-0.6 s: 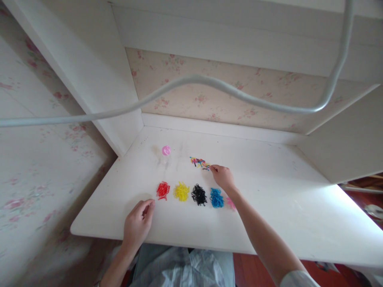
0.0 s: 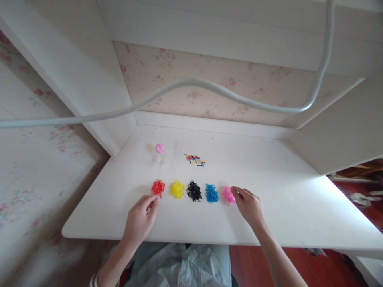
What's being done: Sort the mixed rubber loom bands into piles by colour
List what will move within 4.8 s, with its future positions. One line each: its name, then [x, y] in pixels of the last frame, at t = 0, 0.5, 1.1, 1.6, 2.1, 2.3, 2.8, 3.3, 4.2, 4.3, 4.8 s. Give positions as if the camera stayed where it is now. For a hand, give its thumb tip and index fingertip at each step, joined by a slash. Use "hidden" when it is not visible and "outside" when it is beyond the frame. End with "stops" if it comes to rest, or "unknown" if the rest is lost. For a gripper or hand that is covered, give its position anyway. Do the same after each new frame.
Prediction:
pink loom band: hidden hidden hidden [201, 162] [227, 187] [226, 187] hidden hidden hidden hidden hidden
black loom band: hidden hidden hidden [200, 170] [200, 170] [200, 170] [200, 170] [200, 170] [195, 183] [195, 183] hidden
left hand: [158, 201]/[160, 199] [195, 175]/[194, 177] [201, 165]/[200, 163] [201, 162]/[200, 163] [227, 185]/[225, 190] [226, 184]/[224, 188] [195, 188]/[197, 192] [166, 208]/[162, 221] stops
right hand: [234, 190]/[231, 190] [245, 196]/[242, 196] [244, 198]/[240, 197] [244, 198]/[239, 197] [244, 198]/[239, 197] [244, 198]/[239, 197] [244, 196]/[241, 195] [211, 177]/[208, 177] [199, 181]/[197, 185] [200, 182]/[197, 187] [208, 169]/[207, 168]

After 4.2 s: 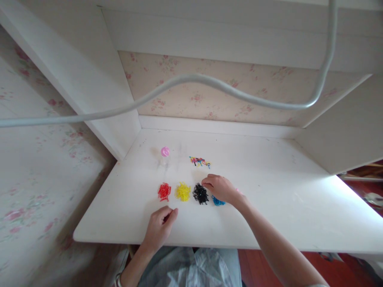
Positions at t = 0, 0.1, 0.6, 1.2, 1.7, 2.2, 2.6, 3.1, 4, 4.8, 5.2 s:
blue loom band: [209, 166] [209, 166] [209, 166] [212, 167] [222, 191] hidden hidden hidden hidden hidden hidden
yellow loom band: hidden hidden hidden hidden hidden hidden hidden [209, 165] [190, 188] hidden hidden
left hand: [176, 211]/[173, 224] [176, 211]/[173, 224] [176, 211]/[173, 224] [176, 212]/[172, 225] [178, 213]/[173, 225] [199, 188]/[196, 195] [209, 169]/[208, 170] [209, 164]/[207, 165] [189, 185]/[189, 185] [164, 217]/[167, 212] [164, 212]/[166, 211]
right hand: [206, 183]/[203, 188] [206, 184]/[204, 189] [213, 170]/[212, 170] [215, 168]/[213, 171] [225, 190]/[222, 194] [246, 196]/[241, 195] [247, 205]/[241, 204] [248, 204]/[242, 202] [245, 206]/[240, 204] [214, 166]/[212, 166] [213, 164]/[211, 166]

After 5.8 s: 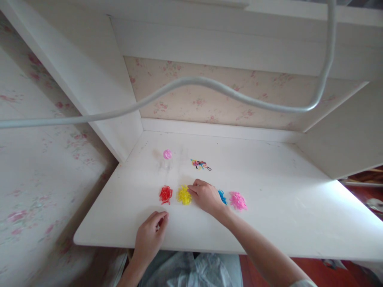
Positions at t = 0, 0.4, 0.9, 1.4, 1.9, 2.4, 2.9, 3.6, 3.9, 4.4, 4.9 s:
black loom band: [209, 168] [211, 169] [213, 171] [205, 188] hidden hidden hidden hidden hidden hidden hidden
black loom band: hidden hidden hidden hidden hidden hidden [198, 165] [206, 190] [204, 191] hidden hidden
left hand: [167, 218]/[169, 215] [167, 217]/[169, 216] [167, 218]/[169, 217] [168, 218]/[170, 217] [173, 214]/[175, 213] [197, 175]/[196, 177] [199, 167]/[197, 168] [205, 188]/[203, 192] [204, 190]/[202, 195] [167, 209]/[169, 207] [161, 211]/[163, 210]
right hand: [191, 189]/[190, 192] [212, 171]/[211, 170] [217, 171]/[215, 174] [209, 187]/[206, 190] [227, 194]/[223, 194] [248, 210]/[243, 209] [247, 209]/[241, 209] [245, 210]/[240, 209] [246, 209]/[240, 209] [221, 180]/[217, 181] [205, 168]/[203, 170]

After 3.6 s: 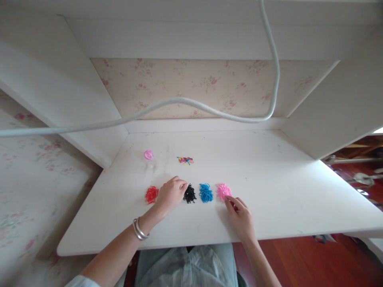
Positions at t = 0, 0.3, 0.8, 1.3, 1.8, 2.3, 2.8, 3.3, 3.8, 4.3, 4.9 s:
blue loom band: hidden hidden hidden [187, 163] [195, 164] [204, 185] hidden hidden hidden hidden hidden
yellow loom band: hidden hidden hidden hidden hidden hidden hidden [188, 166] [186, 164] [169, 192] hidden
left hand: [187, 184]/[186, 188] [184, 186]/[184, 191] [147, 209]/[150, 207] [142, 212]/[146, 211] [144, 211]/[147, 210] [147, 211]/[150, 211] [170, 195]/[172, 196] [190, 169]/[188, 169] [187, 166]/[187, 167] [168, 192]/[169, 195] [151, 206]/[151, 207]
right hand: [227, 200]/[223, 200] [227, 199]/[224, 200] [202, 174]/[199, 175] [189, 164]/[189, 166] [197, 163]/[196, 166] [207, 184]/[204, 188] [223, 193]/[220, 195] [229, 199]/[226, 199] [230, 199]/[226, 199] [228, 200]/[225, 200] [207, 183]/[205, 184]

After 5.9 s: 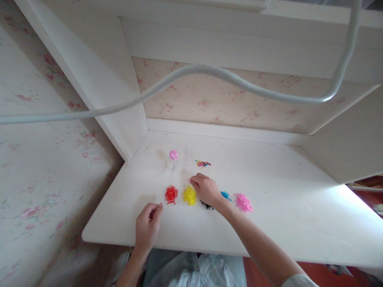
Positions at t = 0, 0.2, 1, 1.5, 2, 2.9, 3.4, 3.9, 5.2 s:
red loom band: [190, 180] [175, 189] hidden hidden hidden hidden hidden hidden hidden
red loom band: hidden hidden hidden hidden [199, 165] [196, 168] [172, 191] hidden hidden
red loom band: hidden hidden hidden hidden hidden [203, 170] [203, 170] [203, 170] [176, 188]
left hand: [161, 207]/[159, 216] [162, 207]/[160, 216] [182, 199]/[180, 204] [200, 172]/[199, 173] [202, 165]/[198, 166] [194, 171]/[192, 170] [172, 192]/[171, 191] [167, 200]/[164, 199] [165, 205]/[165, 205]
right hand: [193, 180]/[191, 182] [178, 188]/[177, 193] [249, 211]/[246, 210] [262, 216]/[258, 215] [261, 217]/[256, 215] [260, 219]/[256, 217] [259, 219]/[255, 216] [249, 203]/[245, 201] [180, 189]/[178, 194]

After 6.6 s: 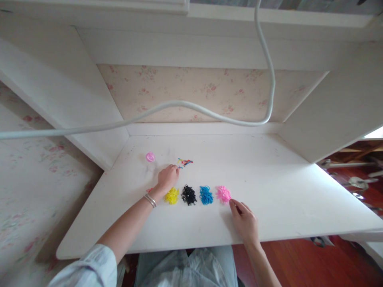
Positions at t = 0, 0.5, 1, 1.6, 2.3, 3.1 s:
yellow loom band: [178, 167] [175, 167] [170, 190] hidden hidden hidden
blue loom band: [181, 167] [181, 167] [181, 167] [181, 167] [183, 170] [210, 187]
left hand: [179, 169]/[178, 171] [173, 170]/[173, 172] [168, 189]/[168, 193] [155, 206]/[157, 204] stops
right hand: [232, 203]/[228, 203] [231, 204]/[228, 204] [230, 204]/[228, 205] [202, 181]/[200, 183] [183, 170]/[184, 173] [212, 184]/[211, 191]

